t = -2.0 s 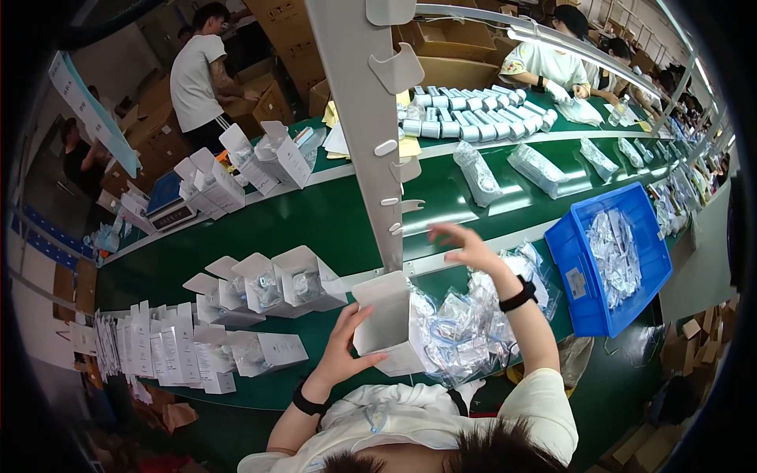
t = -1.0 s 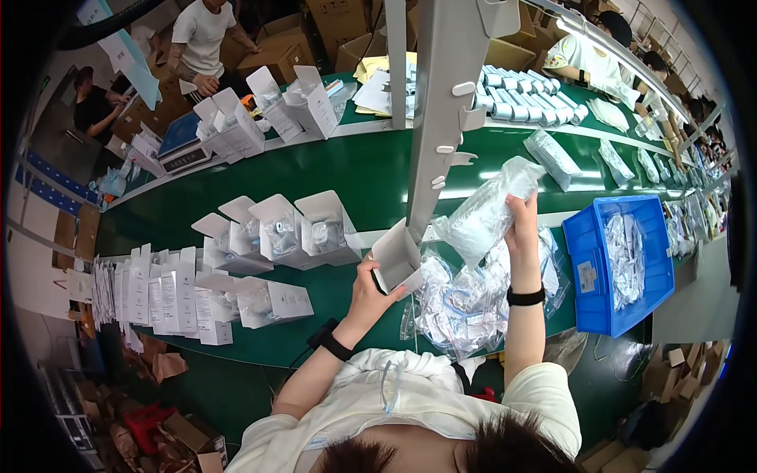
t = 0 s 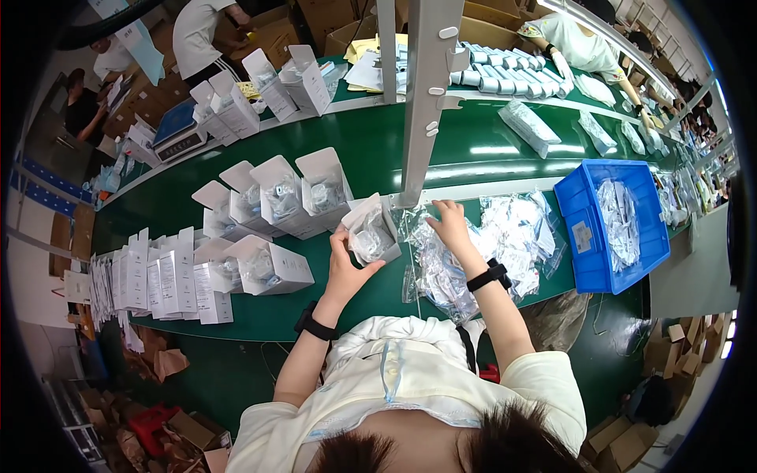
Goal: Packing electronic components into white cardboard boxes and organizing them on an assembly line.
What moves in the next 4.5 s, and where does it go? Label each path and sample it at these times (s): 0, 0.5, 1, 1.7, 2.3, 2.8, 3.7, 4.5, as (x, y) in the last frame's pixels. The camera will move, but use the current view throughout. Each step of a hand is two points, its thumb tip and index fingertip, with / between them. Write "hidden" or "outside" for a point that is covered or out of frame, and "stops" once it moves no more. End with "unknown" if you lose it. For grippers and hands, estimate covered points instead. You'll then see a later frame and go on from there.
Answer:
white cardboard box: (373, 233) (380, 242) (382, 250) (343, 251) (342, 245) (344, 239) (294, 240) (294, 240)
plastic-wrapped device: (371, 235) (375, 242) (378, 249) (338, 251) (341, 244) hidden hidden hidden
small clear accessory bag: hidden hidden hidden (521, 210) (438, 210) (339, 248) hidden hidden
plastic-wrapped device: (529, 128) (529, 128) (529, 128) (529, 128) (529, 128) (529, 128) hidden (485, 182)
left hand: (381, 258)/(351, 232) (377, 255)/(362, 229) (362, 248)/(362, 236) (310, 249)/(312, 237) (341, 258)/(334, 240) (332, 248)/(331, 239) (223, 282)/(210, 267) (144, 296)/(129, 284)
right hand: (431, 220)/(434, 201) (436, 235)/(439, 215) (470, 216)/(478, 201) (504, 212)/(510, 202) (443, 221)/(442, 201) (358, 267)/(348, 256) (479, 149)/(484, 139) (486, 166)/(488, 149)

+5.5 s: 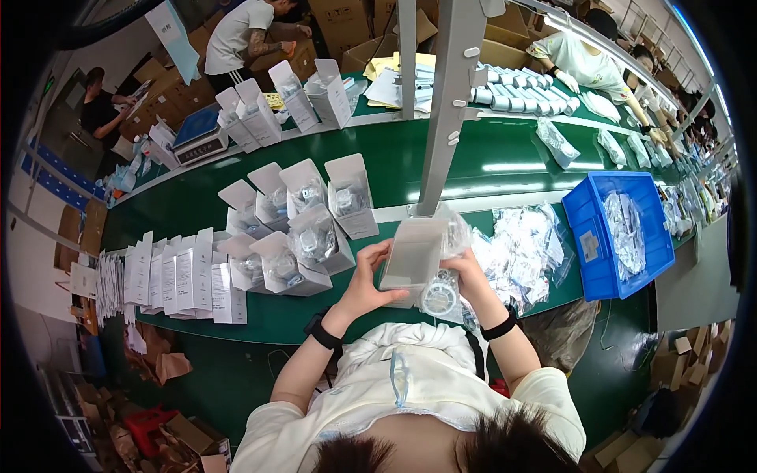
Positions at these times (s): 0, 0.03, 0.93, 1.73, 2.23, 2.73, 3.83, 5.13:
white cardboard box: (413, 257) (411, 253) (376, 265) (377, 262) (381, 261) (361, 250) (366, 260) (407, 246)
plastic-wrapped device: (446, 272) (448, 269) (399, 260) (393, 254) (393, 253) hidden hidden hidden
small clear accessory bag: hidden hidden hidden hidden (485, 228) (364, 262) (370, 256) (403, 248)
left hand: (407, 294)/(386, 246) (408, 293)/(387, 245) (394, 287)/(364, 264) (380, 267)/(374, 262) (377, 264)/(371, 261) (362, 254)/(361, 254) (360, 251)/(360, 249) (385, 270)/(378, 240)
right hand: (440, 262)/(450, 221) (447, 258)/(455, 220) (515, 228)/(528, 213) (519, 229)/(527, 208) (481, 232)/(483, 224) (380, 281)/(372, 273) (544, 255)/(551, 255) (405, 277)/(414, 225)

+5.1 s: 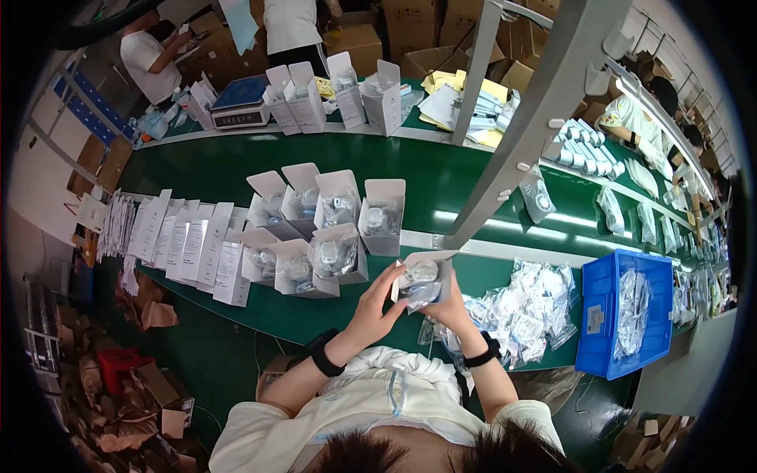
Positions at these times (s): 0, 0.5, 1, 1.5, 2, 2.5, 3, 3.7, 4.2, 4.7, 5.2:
white cardboard box: (425, 280) (399, 16) (435, 103) (404, 103) (388, 96) stops
white cardboard box: (382, 219) (382, 219) (382, 219) (382, 219) (382, 219) (405, 202) (426, 102) (420, 99) stops
plastic-wrapped device: (536, 195) (536, 195) (536, 195) (536, 195) (536, 195) (536, 195) (536, 195) (536, 195) (467, 205) (505, 192) (443, 329)
flat white cardboard box: hidden hidden hidden hidden hidden hidden hidden (200, 228) (200, 228) (192, 224) (434, 269)
left hand: (398, 301)/(399, 270) (199, 159)/(203, 132) (264, 207)/(276, 185) (269, 209)/(283, 195) (277, 193)/(288, 184) (282, 192)/(291, 189) (280, 197)/(289, 193) (212, 195)/(214, 181) (205, 251)/(183, 233) (208, 253)/(177, 229) (415, 323)/(380, 269)
right hand: (413, 308)/(436, 259) (382, 32)/(437, 16) (424, 111)/(455, 100) (396, 116)/(419, 99) (409, 90)/(420, 86) (398, 223)/(432, 182) (415, 110)/(451, 100) (516, 180)/(530, 172) (475, 213)/(471, 184) (501, 201)/(519, 177) (447, 335)/(476, 273)

